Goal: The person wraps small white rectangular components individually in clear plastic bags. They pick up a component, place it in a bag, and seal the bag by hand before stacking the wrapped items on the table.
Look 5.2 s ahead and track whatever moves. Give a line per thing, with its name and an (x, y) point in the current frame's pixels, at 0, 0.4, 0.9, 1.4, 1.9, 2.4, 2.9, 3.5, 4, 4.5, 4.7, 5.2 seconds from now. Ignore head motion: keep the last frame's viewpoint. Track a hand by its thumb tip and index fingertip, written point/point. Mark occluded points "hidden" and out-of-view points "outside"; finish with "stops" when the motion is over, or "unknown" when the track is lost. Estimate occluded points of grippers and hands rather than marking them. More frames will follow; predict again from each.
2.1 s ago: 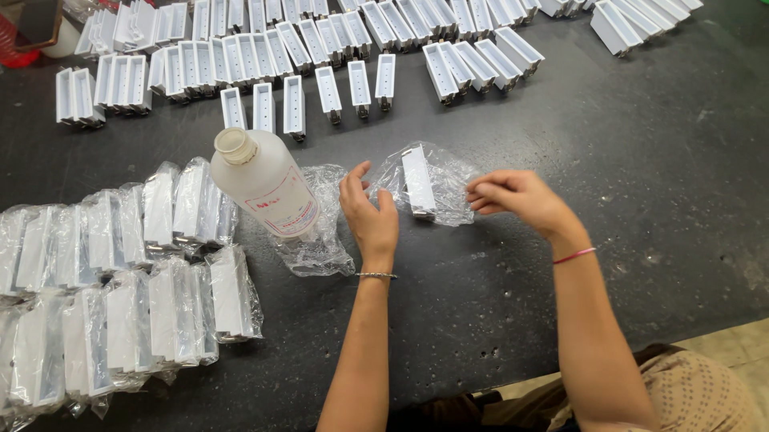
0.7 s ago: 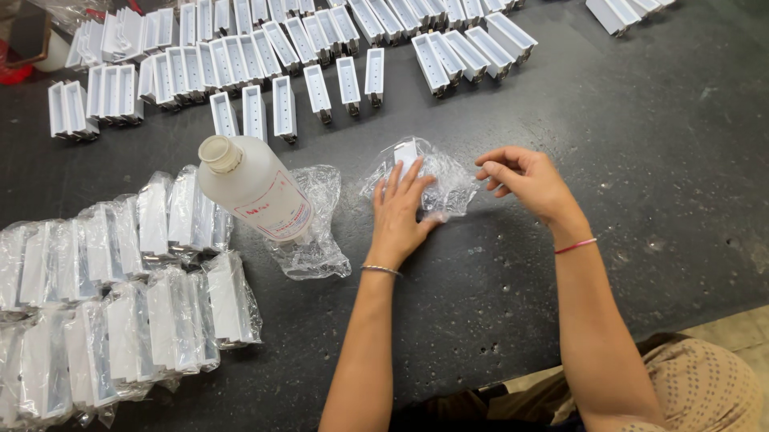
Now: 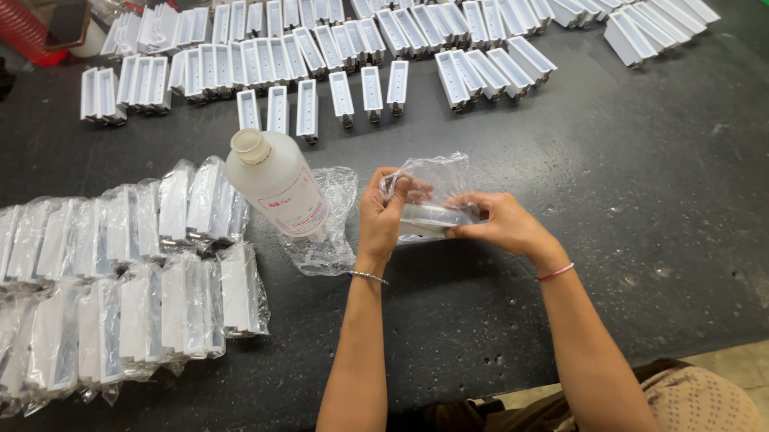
white rectangular component: (433, 217) (425, 185) (426, 216) (435, 222) (439, 226) (441, 227) (433, 231) (427, 224) (435, 237) (431, 241) stops
clear plastic bag: (430, 194) (449, 160) (458, 205) (459, 218) (458, 222) (464, 224) (456, 221) (450, 212) (455, 233) (444, 241) stops
left hand: (406, 178)/(411, 176) (403, 177)/(394, 164) (420, 187)/(418, 177) (423, 190)/(428, 187) (414, 184)/(441, 186) (436, 194)/(451, 196) (442, 200)/(437, 189) (431, 187)/(426, 177) (441, 193)/(442, 207) (442, 199)/(438, 219) (446, 204)/(439, 223) (454, 208)/(454, 193)
right hand: (453, 233)/(448, 199) (447, 205)/(443, 185) (519, 161)/(508, 160) (464, 198)/(460, 175) (465, 198)/(472, 184) (465, 197)/(477, 186) (503, 167)/(494, 162) (489, 174)/(484, 177) (460, 201)/(450, 182) (461, 209)/(446, 197) (458, 206)/(446, 198) (460, 196)/(445, 199)

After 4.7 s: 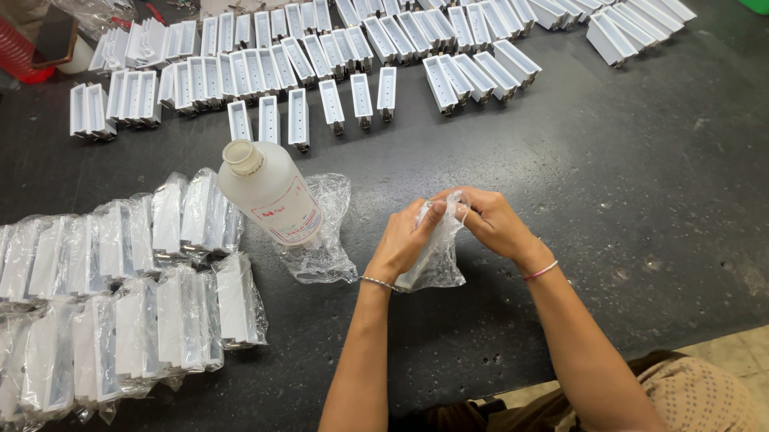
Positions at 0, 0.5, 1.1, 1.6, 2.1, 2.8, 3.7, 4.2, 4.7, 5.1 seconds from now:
white rectangular component: (427, 245) (430, 248) (427, 247) (438, 222) (444, 207) (440, 212) (429, 212) (433, 229) (428, 233) (428, 234)
clear plastic bag: (437, 245) (439, 245) (447, 251) (448, 228) (447, 201) (443, 207) (430, 209) (433, 226) stops
left hand: (439, 206)/(433, 226) (447, 211)/(447, 195) (463, 223)/(442, 222) (446, 209)/(436, 183) (448, 217)/(444, 196) (443, 209)/(445, 189) (435, 202)/(434, 196) (431, 206)/(440, 191) (423, 217)/(438, 195) (427, 216)/(423, 205)
right hand: (450, 208)/(438, 201) (453, 198)/(438, 202) (452, 213)/(437, 199) (469, 191)/(461, 183) (468, 189)/(462, 182) (452, 202)/(454, 198) (449, 201)/(444, 194) (450, 210)/(434, 197) (444, 218)/(437, 203) (440, 230)/(441, 220)

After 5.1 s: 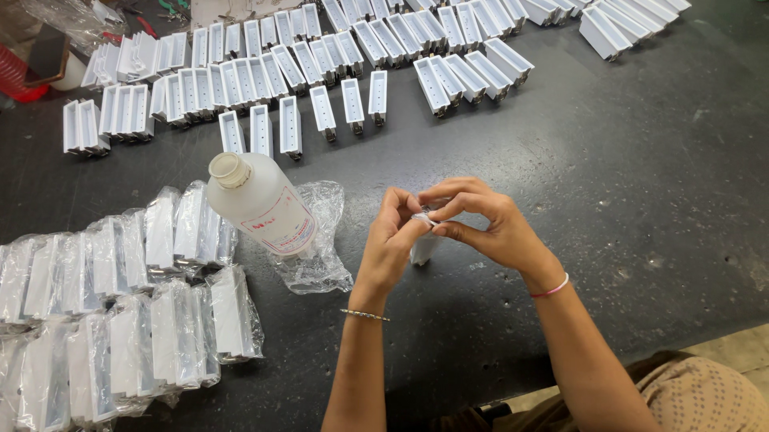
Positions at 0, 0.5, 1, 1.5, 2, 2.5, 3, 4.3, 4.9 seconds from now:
white rectangular component: (423, 239) (428, 240) (427, 237) (426, 238) (422, 234) (445, 191) (286, 259) (239, 305) (239, 305)
clear plastic bag: (423, 235) (428, 236) (427, 234) (426, 234) (421, 231) (447, 187) (288, 257) (242, 305) (242, 305)
white plastic bottle with red label: (262, 204) (262, 204) (262, 204) (262, 204) (262, 204) (262, 204) (262, 204) (262, 185) (300, 187)
clear plastic bag: hidden hidden hidden hidden hidden hidden hidden (326, 199) (363, 181)
left hand: (422, 220)/(417, 210) (427, 222)/(421, 219) (433, 225)/(438, 215) (428, 214)/(420, 210) (432, 214)/(406, 187) (461, 213)/(437, 177) (317, 259)/(270, 239) (315, 202)/(245, 194) (343, 217)/(266, 189)
right hand: (435, 235)/(435, 224) (435, 226)/(432, 216) (446, 209)/(441, 208) (443, 223)/(435, 211) (436, 217)/(434, 207) (481, 167)/(473, 153) (471, 167)/(469, 168) (363, 231)/(359, 224) (383, 189)/(383, 183)

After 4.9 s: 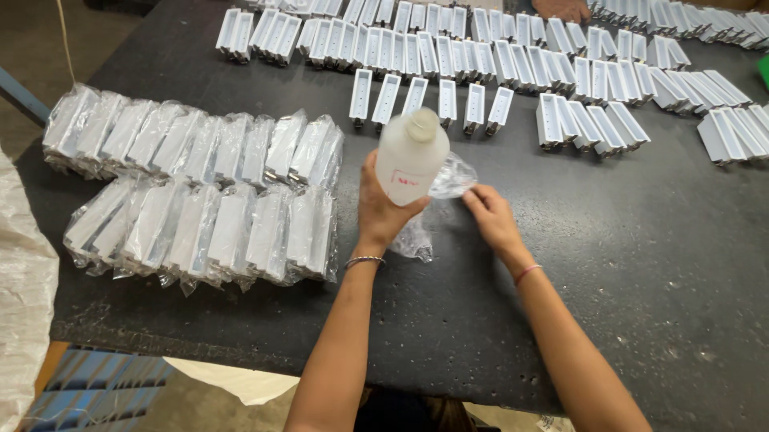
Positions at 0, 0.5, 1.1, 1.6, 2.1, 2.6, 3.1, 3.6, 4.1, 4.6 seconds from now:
white plastic bottle with red label: (411, 158) (387, 158) (395, 158) stops
clear plastic bag: (453, 178) (534, 198) (513, 214) (503, 228) (511, 192) (562, 216) (563, 232) (482, 223) (484, 210) (485, 214)
left hand: (430, 200)/(381, 148) (397, 179)/(342, 142) (483, 207)/(488, 201) (491, 203)/(493, 195) (524, 229)/(533, 217) (560, 274)/(579, 269) (512, 210)/(499, 192) (440, 191)/(432, 201) (433, 204)/(443, 202) (435, 209)/(431, 182)
right hand: (466, 193)/(465, 188) (562, 199)/(563, 194) (528, 215)/(529, 200) (511, 226)/(515, 220) (491, 231)/(496, 211) (544, 215)/(587, 184) (504, 233)/(567, 176) (490, 270)/(485, 234) (524, 224)/(511, 208) (515, 242)/(544, 190)

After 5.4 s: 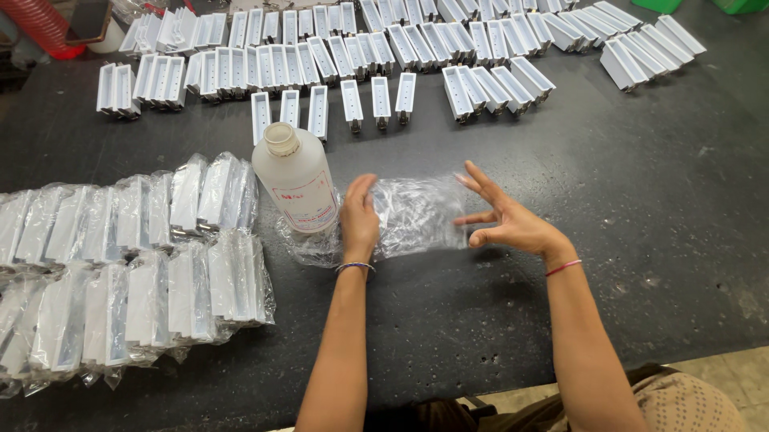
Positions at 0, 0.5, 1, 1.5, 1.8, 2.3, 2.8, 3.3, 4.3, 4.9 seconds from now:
clear plastic bag: (418, 215) (419, 208) (420, 200) (417, 212) (418, 212) (418, 211) (412, 211) (400, 203) stops
white rectangular component: (405, 95) (405, 95) (405, 95) (405, 95) (405, 95) (405, 95) (405, 95) (406, 95) (489, 167) (464, 194)
left hand: (369, 194)/(372, 176) (367, 197)/(367, 171) (405, 192)/(397, 174) (437, 216)/(414, 185) (438, 216)/(413, 185) (442, 216)/(414, 186) (438, 213)/(412, 187) (440, 208)/(418, 184) (460, 218)/(457, 211) (416, 214)/(420, 178)
right hand: (469, 246)/(468, 165) (459, 212)/(457, 208) (452, 221)/(465, 214) (495, 190)/(502, 186) (452, 200)/(449, 177) (490, 182)/(484, 187) (482, 187)/(491, 170) (399, 131)/(407, 104) (506, 168)/(505, 177) (496, 178)/(499, 192)

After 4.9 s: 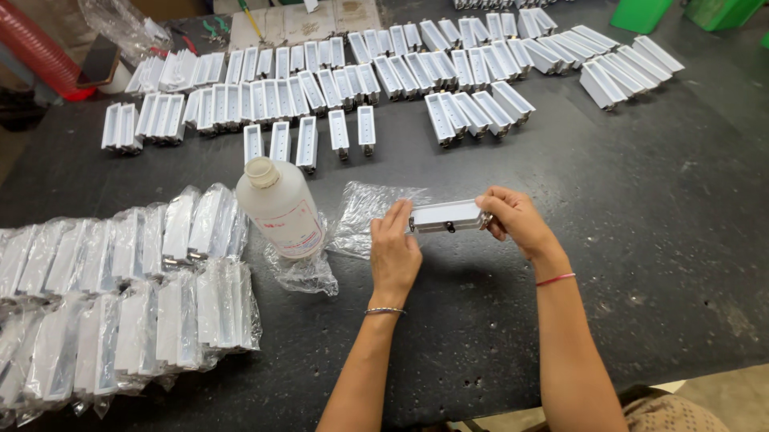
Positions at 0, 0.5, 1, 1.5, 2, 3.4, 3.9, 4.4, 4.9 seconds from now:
clear plastic bag: (373, 216) (373, 216) (373, 216) (400, 230) (406, 224) (421, 195) (405, 236) (409, 238) (422, 239)
white rectangular component: (448, 216) (403, 212) (391, 223) (391, 223) (393, 225) (426, 213) (430, 254) stops
left hand: (404, 236)/(406, 202) (444, 250)/(441, 203) (448, 253)/(444, 198) (368, 223)/(351, 196) (382, 222)/(359, 206) (406, 212)/(390, 205) (372, 204)/(362, 195) (413, 225)/(404, 223) (423, 236)/(421, 217)
right hand: (480, 199)/(484, 213) (447, 229)/(438, 224) (446, 244)/(442, 243) (448, 222)/(445, 235) (412, 245)/(413, 236) (438, 211)/(437, 202) (440, 238)/(431, 227) stops

